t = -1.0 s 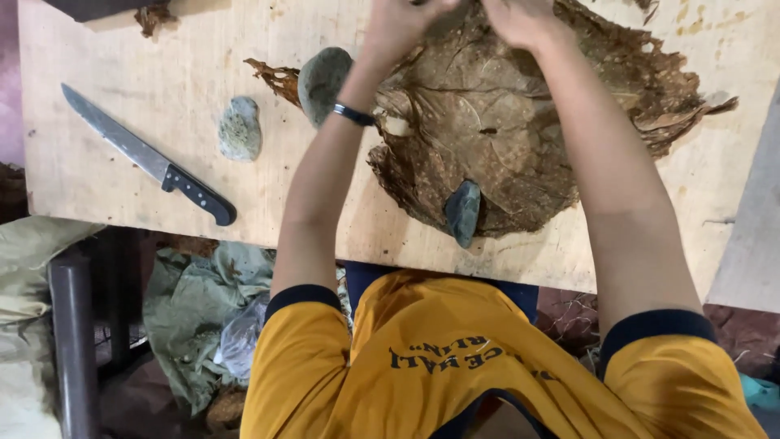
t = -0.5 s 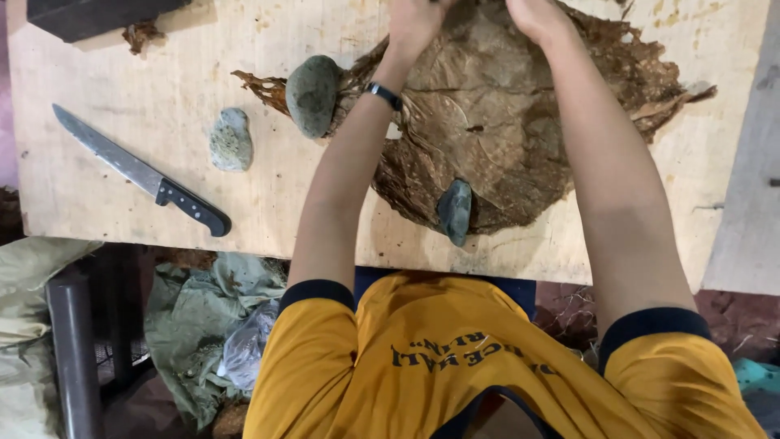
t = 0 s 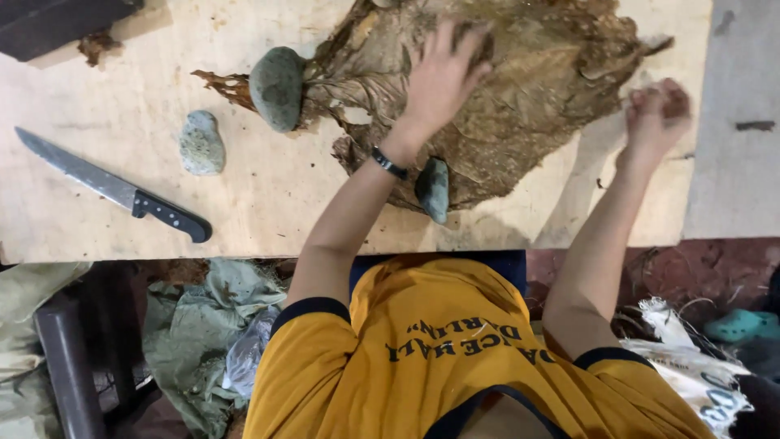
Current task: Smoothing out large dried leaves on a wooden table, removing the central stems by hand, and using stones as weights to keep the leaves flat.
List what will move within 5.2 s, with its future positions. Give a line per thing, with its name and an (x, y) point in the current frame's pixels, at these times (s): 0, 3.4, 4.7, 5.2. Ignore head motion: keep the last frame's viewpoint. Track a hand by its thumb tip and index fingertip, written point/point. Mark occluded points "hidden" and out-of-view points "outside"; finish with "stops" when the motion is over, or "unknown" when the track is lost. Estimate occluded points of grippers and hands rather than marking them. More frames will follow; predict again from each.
angular blue-green stone: (433, 189) (433, 189) (433, 189) (429, 169)
speckled brown dried leaf: (481, 98) (481, 98) (470, 136) (478, 75)
left hand: (493, 65)/(487, 24) (632, 70)/(664, 40) (336, 147)/(321, 145) (374, 189)/(370, 162)
right hand: (656, 90)/(668, 82) (716, 85)/(723, 63) (442, 222)/(447, 199) (419, 193)/(433, 152)

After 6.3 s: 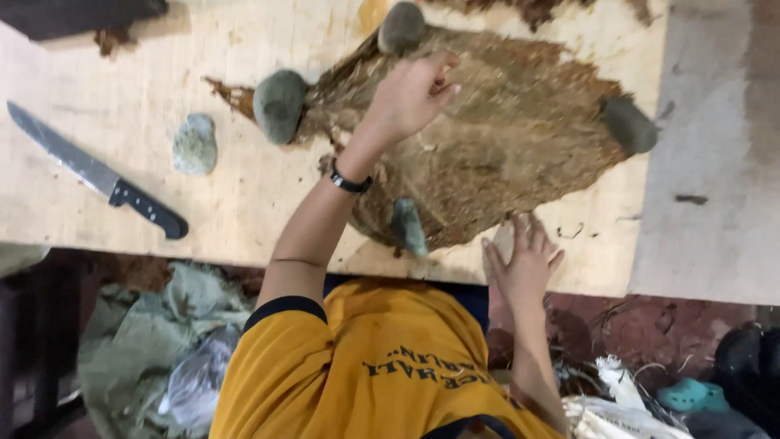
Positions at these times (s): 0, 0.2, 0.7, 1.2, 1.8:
wrinkled olive-brown dried leaf: hidden hidden outside outside (450, 76)
left hand: (457, 90)/(456, 66) (476, 97)/(458, 100) outside outside (435, 175)/(436, 186)
right hand: (484, 242)/(515, 215) (490, 237)/(513, 215) (495, 240)/(515, 215) (508, 233)/(525, 217) (442, 102)/(439, 92)

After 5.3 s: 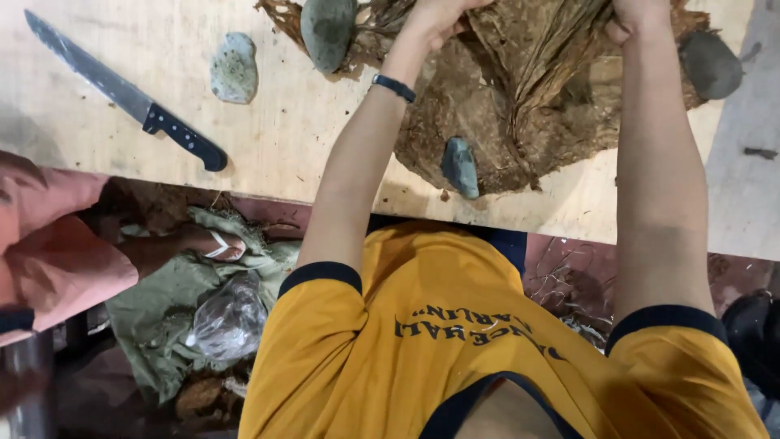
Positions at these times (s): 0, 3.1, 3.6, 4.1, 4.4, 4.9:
wrinkled olive-brown dried leaf: (536, 49) (547, 43) (531, 57) (532, 62) (527, 61) (516, 58)

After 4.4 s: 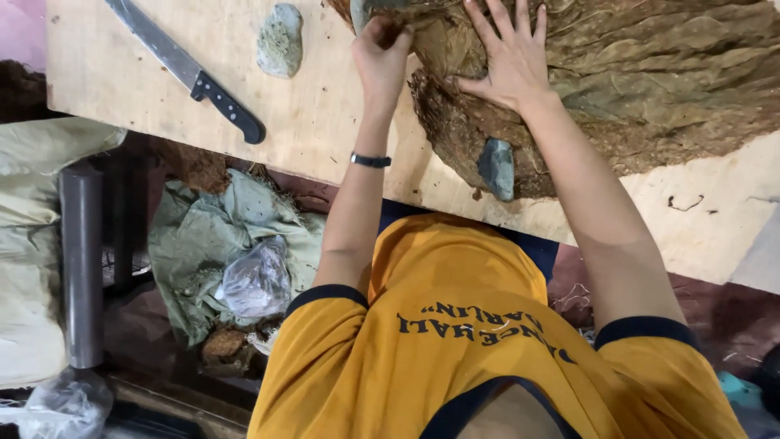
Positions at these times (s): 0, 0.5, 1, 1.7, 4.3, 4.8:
large rounded gray-green stone: (369, 10) (378, 16) (388, 24) (340, 40) hidden hidden
wrinkled olive-brown dried leaf: (597, 61) (587, 58) (587, 58) (587, 58) (523, 91) (558, 102)
left hand: (412, 30)/(408, 27) (407, 16)/outside (319, 8)/(311, 7) (347, 34)/(310, 17) (472, 122)/(479, 114) (473, 135)/(475, 126)
right hand: (453, 81)/outside (456, 73)/outside (425, 42)/outside (405, 59)/outside (525, 99)/(537, 100) (477, 167)/(514, 144)

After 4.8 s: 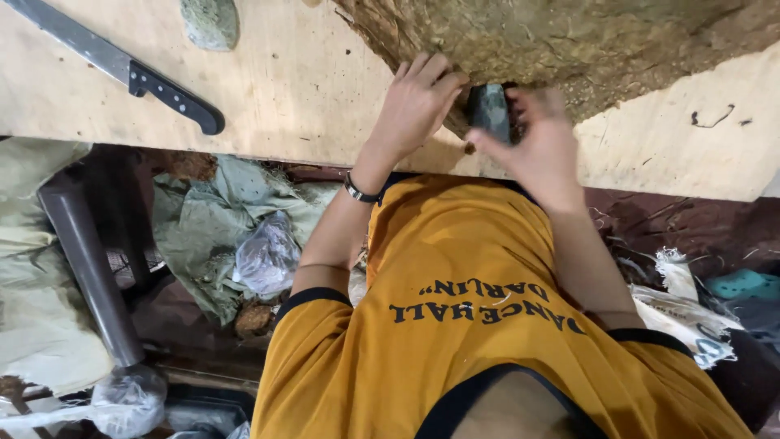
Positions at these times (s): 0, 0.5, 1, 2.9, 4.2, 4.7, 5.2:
angular blue-green stone: (490, 113) (488, 115) (500, 119) (462, 116) stops
wrinkled olive-brown dried leaf: (561, 30) (555, 33) (547, 36) outside outside outside outside
left hand: (461, 87)/(462, 76) (470, 89)/(472, 75) (451, 96)/(459, 82) outside outside outside outside
right hand: (470, 128)/(510, 91) (482, 116)/(517, 92) (480, 140)/(492, 113) outside outside outside outside

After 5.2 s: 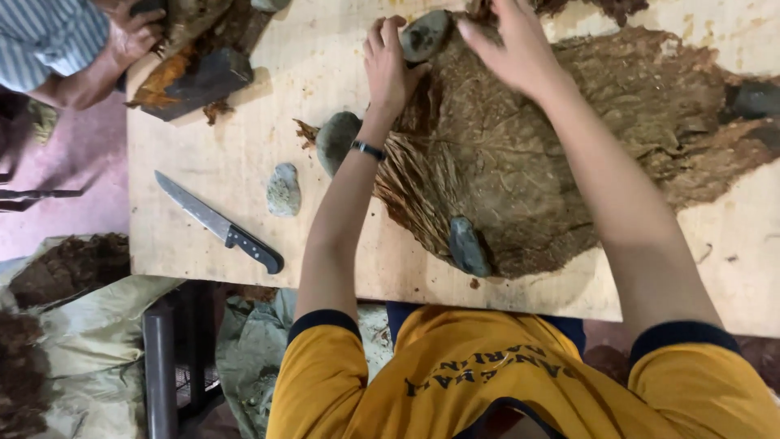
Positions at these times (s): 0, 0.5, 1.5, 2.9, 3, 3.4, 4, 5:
smooth dark gray stone: (758, 110) (758, 110) (758, 110) (730, 140) (724, 145) stops
wrinkled olive-brown dried leaf: (536, 152) (536, 152) (558, 155) (584, 221) (584, 221) (514, 216) (469, 227) (505, 191)
left hand: (426, 60)/(402, 24) (542, 159)/(544, 140) outside (701, 157)/(735, 117) (660, 160)/(657, 131) (437, 242)/(452, 229) (469, 258)/(481, 227) (478, 260)/(467, 231)
right hand: (457, 25)/outside (707, 174)/(706, 185) (734, 167)/(740, 165) (724, 209)/(743, 194) (636, 232)/(630, 226) (516, 254)/(517, 240) (515, 235)/(519, 231) (494, 287)/(496, 268)

